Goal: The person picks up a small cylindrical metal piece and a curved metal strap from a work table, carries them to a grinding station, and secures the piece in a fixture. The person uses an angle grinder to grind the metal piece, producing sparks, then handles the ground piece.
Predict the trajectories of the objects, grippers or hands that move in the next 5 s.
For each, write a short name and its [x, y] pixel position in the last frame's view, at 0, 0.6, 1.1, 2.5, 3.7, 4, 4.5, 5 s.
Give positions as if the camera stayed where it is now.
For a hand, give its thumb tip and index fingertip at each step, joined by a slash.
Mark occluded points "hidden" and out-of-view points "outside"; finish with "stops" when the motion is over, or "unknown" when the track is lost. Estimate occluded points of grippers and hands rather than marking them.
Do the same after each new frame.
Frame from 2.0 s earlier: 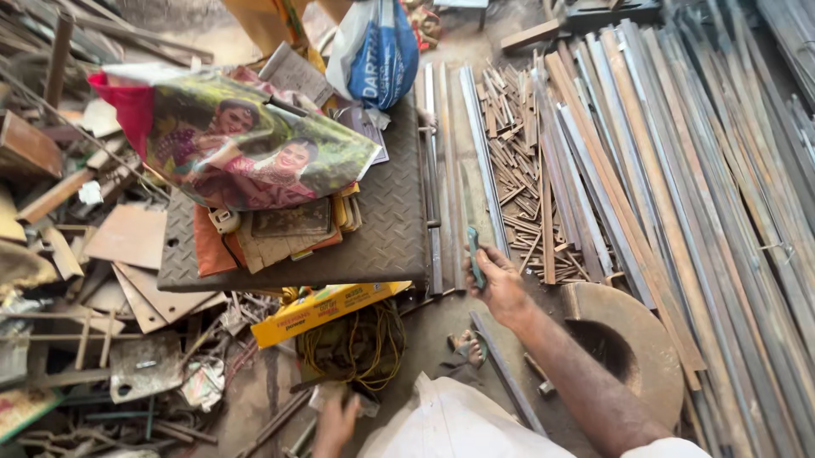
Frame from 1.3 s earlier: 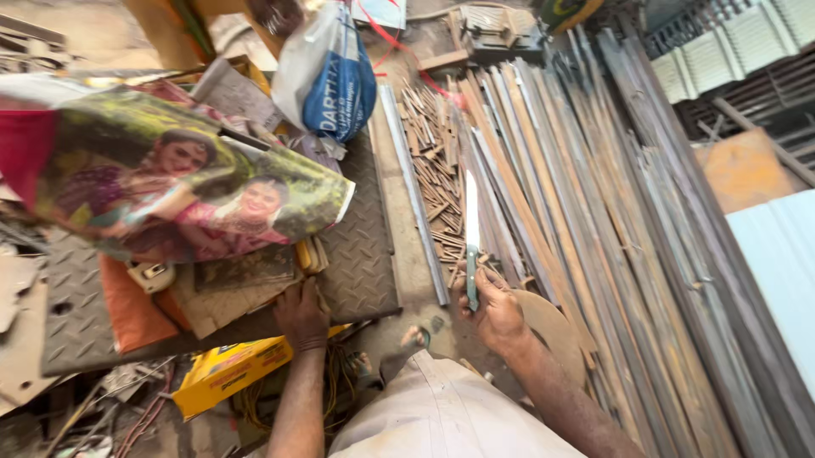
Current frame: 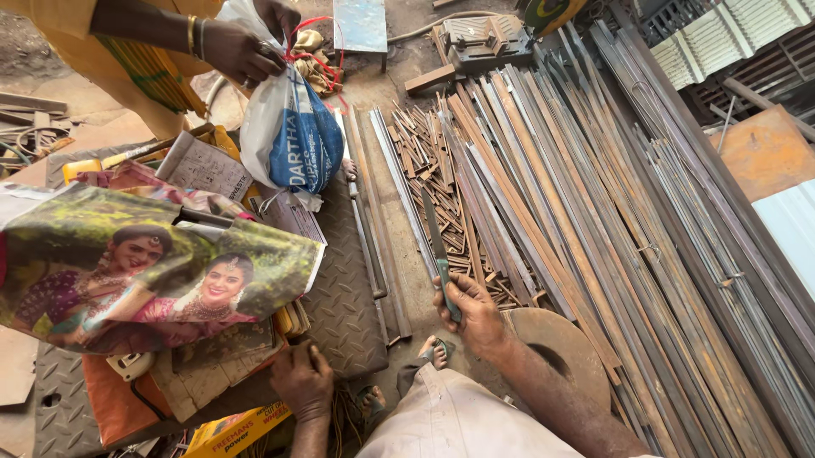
knife with green handle: [441, 258] [439, 280] [411, 265] [330, 310] stops
left hand: [313, 348]/[306, 342] [326, 335]/[322, 329] [326, 335]/[322, 327] [330, 331]/[322, 330] [348, 338]/[333, 332] [344, 336]/[326, 324] stops
right hand: [450, 287]/[439, 284] [452, 301]/[440, 293] [428, 287]/[414, 283] [355, 342]/[351, 316] [383, 348]/[381, 329] [416, 350]/[418, 332] [456, 359]/[460, 344] [443, 358]/[445, 346]

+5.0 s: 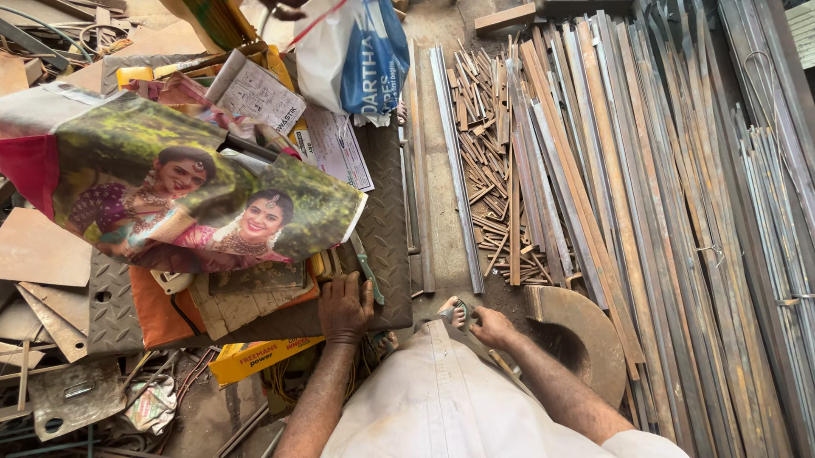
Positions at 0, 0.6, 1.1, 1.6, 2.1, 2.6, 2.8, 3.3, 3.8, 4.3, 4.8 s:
rusty curved metal strap clamp: hidden hidden hidden hidden hidden hidden hidden hidden [315, 50] [383, 144] [445, 191]
right hand: [465, 326]/[469, 313] [466, 327]/[472, 314] [468, 327]/[474, 314] [467, 326]/[473, 313] [471, 325]/[477, 312] [470, 327]/[476, 314] [468, 327]/[474, 315] [461, 324]/[465, 310] [418, 180]/[398, 176] [408, 148]/[398, 131] [469, 202]/[475, 185]

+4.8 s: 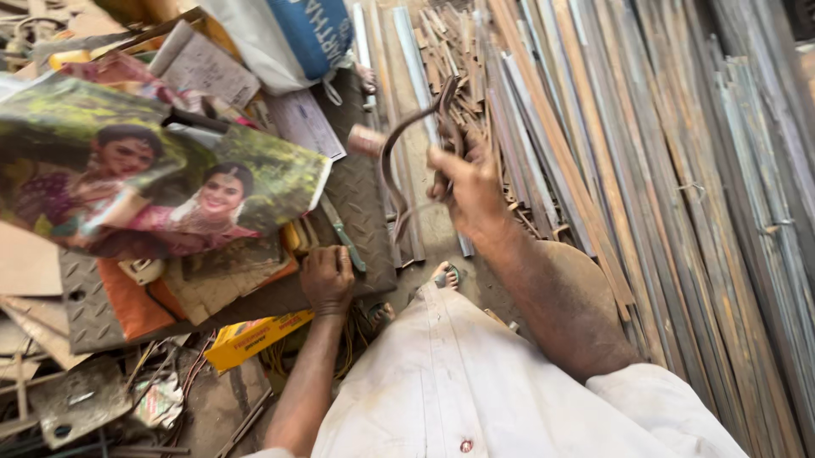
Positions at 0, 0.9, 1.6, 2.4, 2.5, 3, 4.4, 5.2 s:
rusty curved metal strap clamp: [410, 146] [439, 236] [378, 300] [367, 317] [371, 306] [400, 223] [400, 254] [403, 260]
short silver metal tube: hidden hidden [258, 97] [365, 104] [392, 109] [453, 169] [512, 98] [506, 105]
left hand: [346, 246]/[340, 247] [440, 282]/[440, 262] [364, 304]/[364, 299] [360, 326]/[355, 319] [363, 319]/[359, 308] [371, 228]/[379, 232] [386, 245]/[391, 245] [391, 252]/[395, 246]
right hand: [434, 154]/[438, 135] [453, 211]/[439, 207] [370, 178]/[361, 169] [383, 129]/[369, 114] [404, 133]/[390, 111] [468, 174]/[452, 159] [535, 87]/[498, 83] [523, 101]/[494, 87]

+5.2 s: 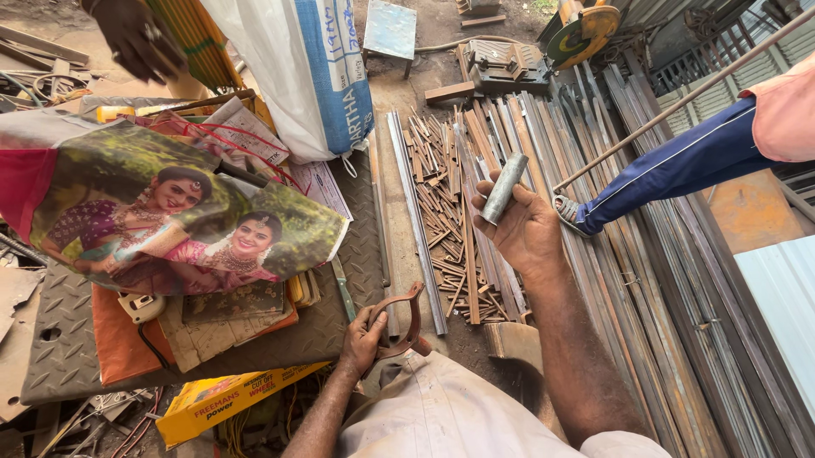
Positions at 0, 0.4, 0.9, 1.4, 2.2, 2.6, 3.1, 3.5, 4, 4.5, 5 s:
rusty curved metal strap clamp: [395, 322] [394, 323] [395, 315] [445, 298] [456, 299] [450, 300] [447, 297] [447, 292] [441, 287] [439, 291] [454, 297]
short silver metal tube: [504, 188] [503, 186] [492, 218] [490, 252] [480, 270] [475, 270] [473, 268] [470, 262] [464, 257] [520, 246] [499, 271]
left hand: [385, 313]/[388, 308] [386, 314]/[385, 310] [402, 322]/[388, 301] [454, 290]/[445, 259] [467, 280]/[467, 275] [463, 281]/[464, 276] [461, 280]/[462, 274] [460, 275]/[459, 265] [456, 271]/[455, 260] [434, 265]/[420, 248] [418, 265]/[435, 278]
right hand: [519, 186]/[495, 174] [509, 191]/[510, 182] [505, 228]/[511, 208] [511, 259]/[508, 242] [510, 272]/[512, 262] [506, 271]/[508, 260] [503, 268]/[506, 256] [503, 265]/[504, 254] [480, 262]/[482, 249] [517, 257]/[526, 237] [501, 279]/[511, 264]

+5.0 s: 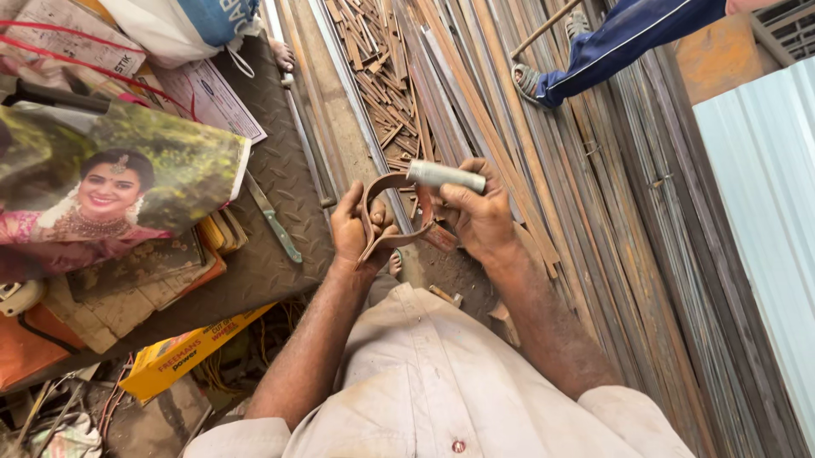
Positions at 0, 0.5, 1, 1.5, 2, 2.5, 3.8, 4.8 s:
rusty curved metal strap clamp: [400, 214] [398, 209] [396, 218] [399, 211] [403, 217] [402, 217] [411, 225] [370, 286]
short silver metal tube: [447, 177] [437, 180] [430, 182] [415, 193] [424, 200] [422, 202] [416, 192] [425, 192]
left hand: [354, 182]/[376, 195] [357, 171]/[383, 164] [400, 183]/[407, 167] [406, 190]/[413, 179] [420, 203]/[422, 188] [421, 201]/[421, 189] [401, 187]/[406, 188] [375, 259]/[370, 240]
right hand: [450, 186]/[460, 166] [445, 187]/[453, 178] [431, 196]/[440, 182] [423, 192]/[420, 175] [434, 171]/[415, 173] [435, 157]/[427, 186] [432, 205]/[428, 198] [436, 203]/[420, 184]

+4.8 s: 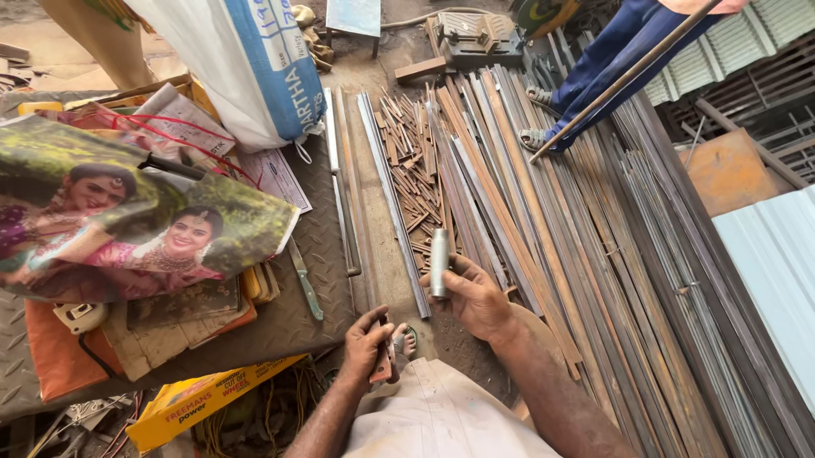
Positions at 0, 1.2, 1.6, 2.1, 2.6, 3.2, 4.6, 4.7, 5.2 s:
rusty curved metal strap clamp: [382, 354] [367, 330] [360, 331] [360, 334] [361, 331] [361, 332] [361, 333] [361, 333] [356, 328]
short silver metal tube: [439, 263] [403, 214] [400, 208] [413, 165] [450, 137] [404, 110] [389, 135] [394, 132] [442, 266]
left hand: [390, 327]/[387, 308] [381, 307]/[375, 286] [378, 303]/[376, 287] [375, 299]/[373, 290] [375, 293]/[377, 288] [373, 291]/[377, 288] [373, 289]/[378, 287] [373, 289]/[378, 287] [366, 296]/[370, 292]
right hand: [448, 274]/[436, 257] [414, 227]/[404, 201] [405, 230]/[402, 198] [427, 177]/[406, 152] [449, 178]/[434, 106] [388, 147]/[426, 77] [375, 179]/[393, 128] [382, 177]/[396, 125] [446, 268]/[447, 233]

